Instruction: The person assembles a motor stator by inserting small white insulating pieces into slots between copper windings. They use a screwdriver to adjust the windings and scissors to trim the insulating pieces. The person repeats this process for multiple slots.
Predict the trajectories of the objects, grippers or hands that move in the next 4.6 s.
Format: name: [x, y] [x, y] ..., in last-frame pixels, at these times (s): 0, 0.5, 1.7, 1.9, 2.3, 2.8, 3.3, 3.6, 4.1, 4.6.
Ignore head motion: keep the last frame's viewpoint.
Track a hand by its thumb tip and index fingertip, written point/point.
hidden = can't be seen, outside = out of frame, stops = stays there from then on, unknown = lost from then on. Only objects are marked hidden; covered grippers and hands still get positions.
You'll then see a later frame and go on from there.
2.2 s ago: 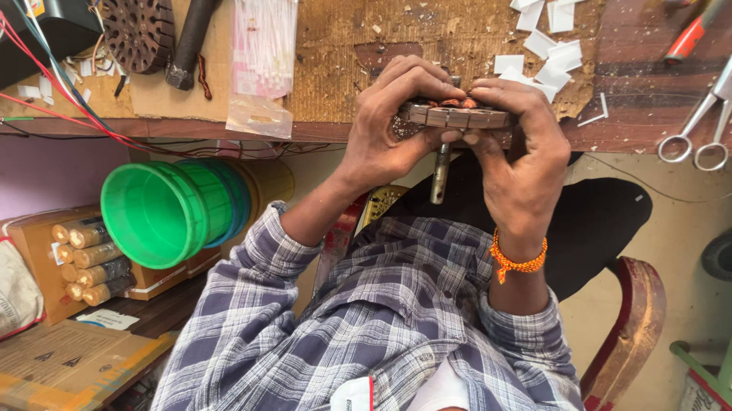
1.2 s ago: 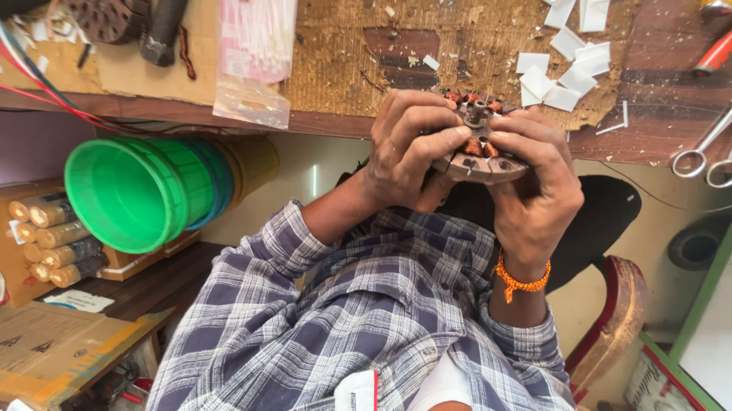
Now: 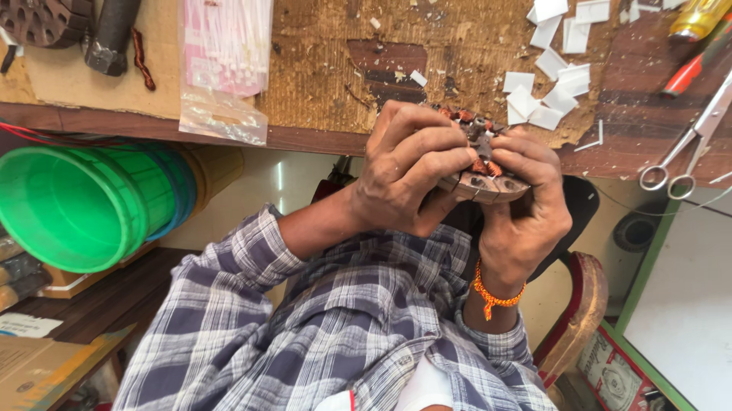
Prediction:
stator with copper windings and shaft: [480, 158] [501, 126] [478, 142] [475, 146] [467, 152] [471, 151] [453, 97] [448, 110] [426, 95] [474, 30]
left hand: [478, 186]/[472, 152] [480, 146]/[484, 101] [453, 154]/[473, 120] [467, 163]/[483, 127] [463, 172]/[456, 142] [465, 180]/[459, 150] [444, 112]/[446, 61] [435, 119]/[450, 85] [418, 105]/[426, 57] [460, 42]/[471, 5]
right hand: [480, 170]/[496, 160] [522, 158]/[561, 144] [480, 146]/[516, 123] [479, 153]/[509, 121] [463, 169]/[488, 148] [474, 170]/[490, 153] [470, 109]/[503, 71] [464, 118]/[494, 89] [504, 140]/[521, 104] unknown

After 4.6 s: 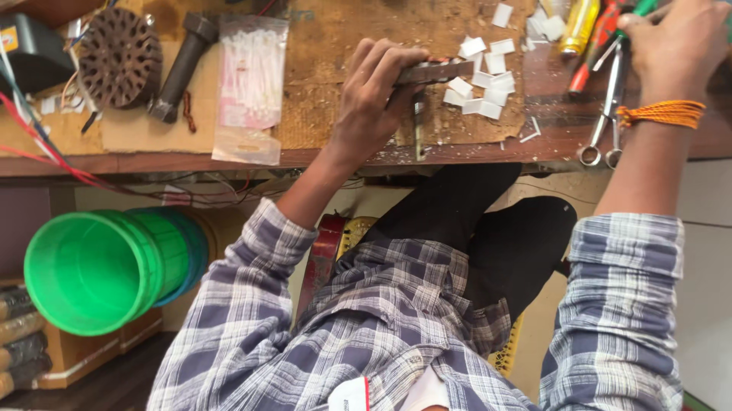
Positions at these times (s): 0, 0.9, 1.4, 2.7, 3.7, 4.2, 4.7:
stator with copper windings and shaft: [428, 73] [427, 85] [434, 86] [456, 86] [457, 96] stops
green-handled screwdriver: hidden [530, 133] [510, 118] [533, 121] [483, 87] [492, 66] [533, 84]
left hand: [420, 85]/[421, 55] [422, 107]/[424, 74] [442, 109]/[439, 68] [460, 116]/[451, 71] [438, 137]/[444, 93] [440, 144]/[439, 95] [449, 143]/[441, 92]

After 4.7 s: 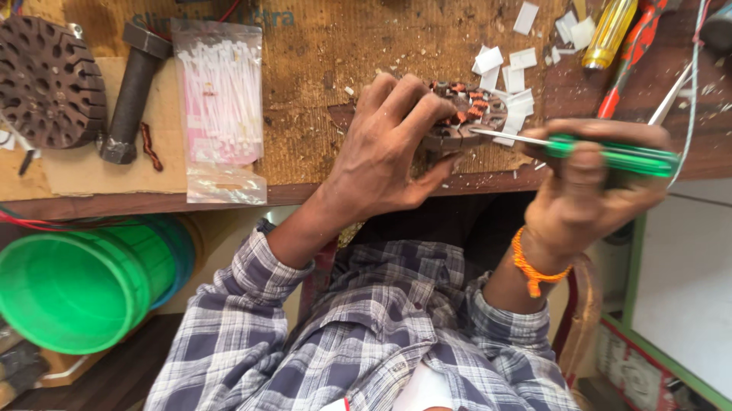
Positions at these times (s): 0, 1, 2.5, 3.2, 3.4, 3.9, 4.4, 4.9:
stator with copper windings and shaft: [461, 116] [455, 108] [453, 99] [444, 100] [444, 100] [457, 96] [468, 100] [436, 93]
green-handled screwdriver: [572, 148] [587, 196] [559, 149] [514, 171] [498, 175] [535, 169] [522, 166] [659, 40]
left hand: [455, 162]/[449, 111] [461, 134]/[453, 93] [435, 110]/[468, 69] [430, 104]/[466, 78] [440, 101]/[464, 78] [456, 96]/[472, 74] [469, 91]/[483, 72] [425, 116]/[440, 67]
right hand: [585, 142]/[595, 126] [604, 197]/[596, 183] [547, 143]/[563, 120] [491, 147]/[510, 146] [478, 152]/[498, 152] [522, 153]/[540, 140] [488, 153]/[517, 128] [714, 2]/[661, 9]

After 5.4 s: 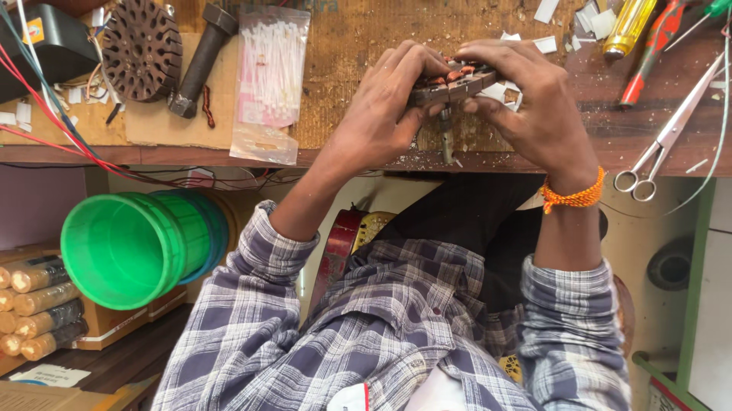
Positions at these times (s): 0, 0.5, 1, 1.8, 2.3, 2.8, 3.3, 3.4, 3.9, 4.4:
stator with copper windings and shaft: [448, 86] [449, 99] [466, 99] [429, 84] [429, 84] [429, 84] [439, 84] [448, 80] [457, 79] [454, 82]
small white insulating piece: [523, 115] [523, 115] [523, 115] [523, 115] [523, 115] [523, 115] [523, 115] [523, 115] [522, 113] [542, 190]
left hand: [426, 106]/[438, 73] [431, 120]/[444, 89] [440, 116]/[448, 89] outside unknown
right hand: [459, 102]/[473, 45] [471, 119]/[458, 59] [460, 108]/[466, 65] outside unknown

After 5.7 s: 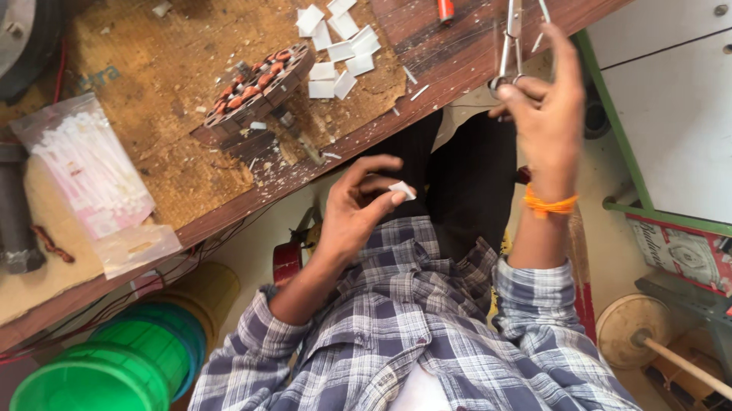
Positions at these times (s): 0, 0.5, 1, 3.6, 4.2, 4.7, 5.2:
steel scissors: [512, 29] [446, 192] [433, 202] [475, 174] [402, 129] [414, 79] [402, 113]
small white insulating piece: [401, 191] [428, 169] [414, 168] hidden hidden hidden hidden
left hand: [399, 196]/[393, 169] [421, 164]/[423, 155] [408, 162]/[411, 159] [274, 59]/[251, 4] [312, 223]/[311, 198] [343, 208]/[339, 196] [338, 216]/[334, 202]
right hand: [501, 88]/[546, 27] [455, 265]/[424, 218] [452, 282]/[423, 241] [457, 242]/[447, 204] [435, 169]/[422, 143] [468, 127]/[446, 100] [439, 155]/[435, 126]

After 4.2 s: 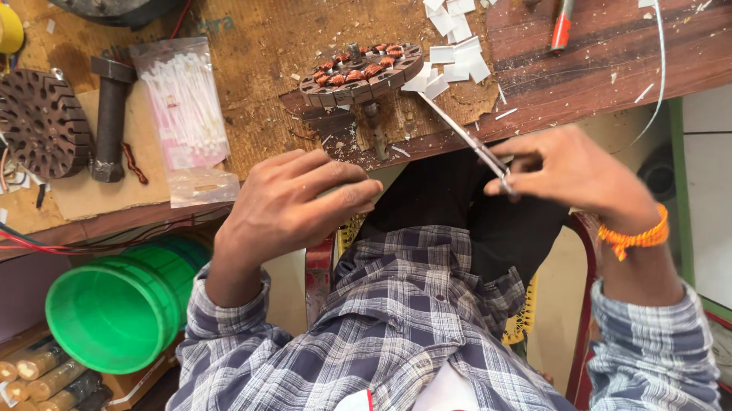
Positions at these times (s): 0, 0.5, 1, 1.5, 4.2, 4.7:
steel scissors: [475, 144] [507, 100] [483, 130] [530, 163] [576, 207] [603, 196]
left hand: [365, 210]/[372, 187] [396, 204]/[397, 192] [388, 210]/[390, 196] [391, 216]/[390, 201] unknown
right hand: [491, 190]/[485, 161] [539, 159]/[524, 126] [499, 178]/[501, 148] [571, 192]/[555, 157] [551, 235]/[567, 213] [535, 231]/[552, 190]

